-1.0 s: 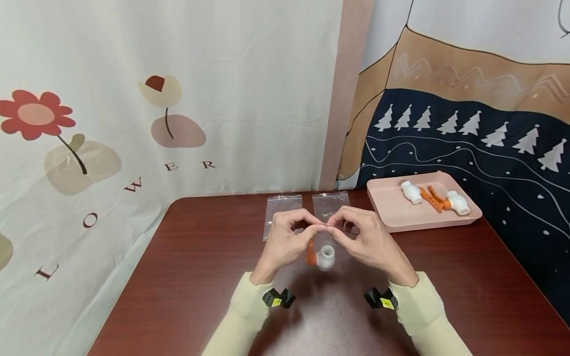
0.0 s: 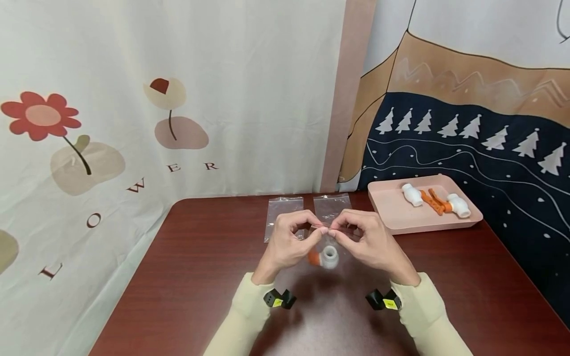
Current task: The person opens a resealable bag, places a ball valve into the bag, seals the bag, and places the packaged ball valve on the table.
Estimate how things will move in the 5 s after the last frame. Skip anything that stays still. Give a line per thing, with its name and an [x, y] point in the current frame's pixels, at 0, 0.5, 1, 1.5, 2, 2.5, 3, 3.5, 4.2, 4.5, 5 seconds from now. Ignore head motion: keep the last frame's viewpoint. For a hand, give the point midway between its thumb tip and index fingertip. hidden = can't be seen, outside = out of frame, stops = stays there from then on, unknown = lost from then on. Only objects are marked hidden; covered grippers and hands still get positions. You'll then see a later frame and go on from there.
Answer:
clear zip bag containing a ball valve: [326, 252] [327, 253] [324, 251] [322, 249] [320, 248] [317, 245] [316, 247] [317, 253] [317, 255] [318, 251] [316, 248]
left hand: [318, 232] [315, 234] [310, 230] [305, 229] [300, 227] [296, 224] [297, 228] [307, 232] [310, 232] [306, 228] [299, 224]
right hand: [322, 234] [322, 235] [327, 235] [331, 234] [333, 234] [341, 232] [340, 233] [317, 234] [315, 234] [321, 233] [328, 233]

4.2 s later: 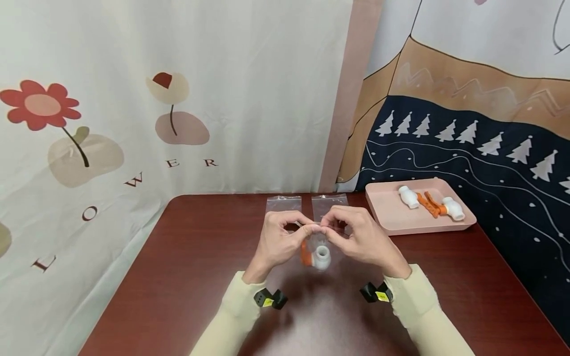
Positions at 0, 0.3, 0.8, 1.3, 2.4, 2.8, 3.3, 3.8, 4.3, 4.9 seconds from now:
clear zip bag containing a ball valve: [318, 252] [318, 249] [317, 246] [314, 243] [321, 245] [323, 244] [317, 243] [289, 241] [263, 257] [256, 283]
left hand: [312, 230] [307, 225] [301, 222] [296, 221] [296, 224] [305, 241] [299, 241] [271, 238] [247, 254] [240, 278]
right hand: [316, 232] [322, 231] [328, 232] [337, 234] [327, 229] [330, 225] [332, 221] [351, 220] [373, 226] [380, 229]

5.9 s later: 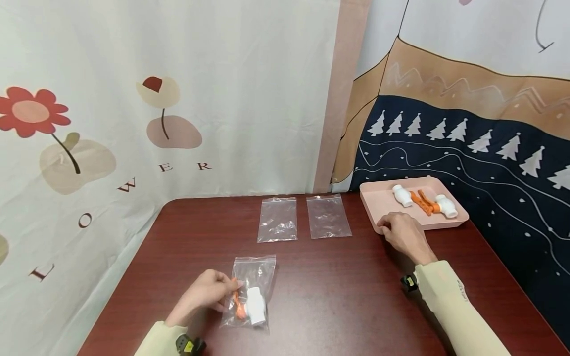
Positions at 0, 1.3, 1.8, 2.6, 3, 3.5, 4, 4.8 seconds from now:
empty clear zip bag: [278, 220] [278, 220] [279, 219] [275, 225] [272, 231] stops
left hand: [229, 290] [259, 224] [277, 221] [275, 232] [270, 238] [269, 233] [257, 212] [253, 215]

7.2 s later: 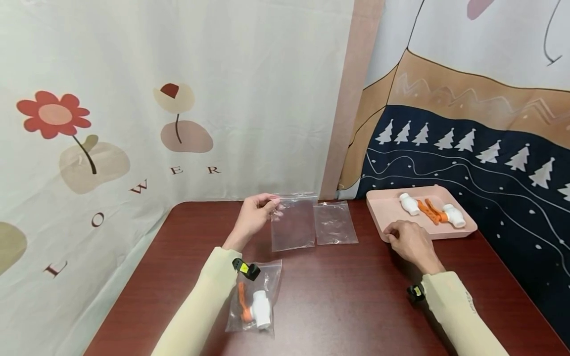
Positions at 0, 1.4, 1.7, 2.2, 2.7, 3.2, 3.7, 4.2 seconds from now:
empty clear zip bag: [293, 222] [329, 252] [329, 252] [324, 257] [320, 257] [320, 255] [327, 259] [325, 260]
left hand: [274, 201] [312, 229] [314, 231] [317, 236] [308, 230] [319, 248] [319, 247] [316, 251]
right hand: [381, 235] [348, 220] [336, 229] [330, 242] [329, 246] [322, 248] [319, 254] [317, 252]

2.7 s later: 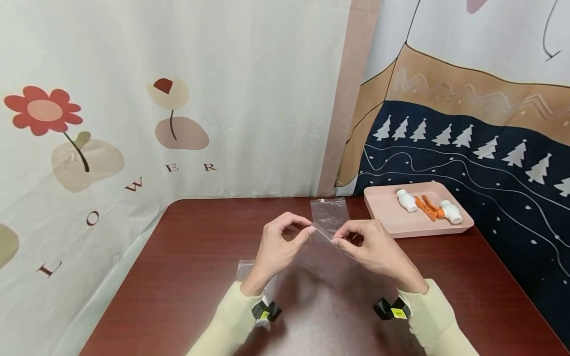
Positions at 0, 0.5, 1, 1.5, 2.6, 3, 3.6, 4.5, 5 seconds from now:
left hand: [306, 228] [316, 245] [317, 245] [313, 249] [286, 256] [278, 262] [295, 247] [303, 242] [301, 237]
right hand: [327, 244] [319, 246] [316, 252] [315, 250] [335, 253] [338, 259] [330, 251] [330, 249] [331, 238]

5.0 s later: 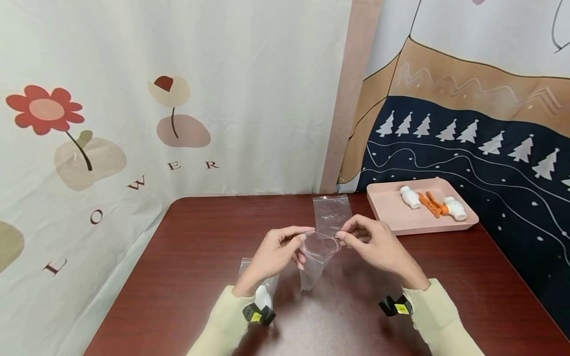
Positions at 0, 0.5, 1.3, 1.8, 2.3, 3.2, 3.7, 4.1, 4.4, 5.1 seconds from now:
white ball valve with orange handle: [414, 198] [414, 198] [414, 198] [410, 195] [409, 194] [409, 195] [410, 190] [409, 183] [404, 180] [386, 188]
right hand: [333, 236] [355, 212] [387, 195] [397, 191] [401, 194] [400, 195] [401, 190] [398, 185] [393, 181] [376, 185]

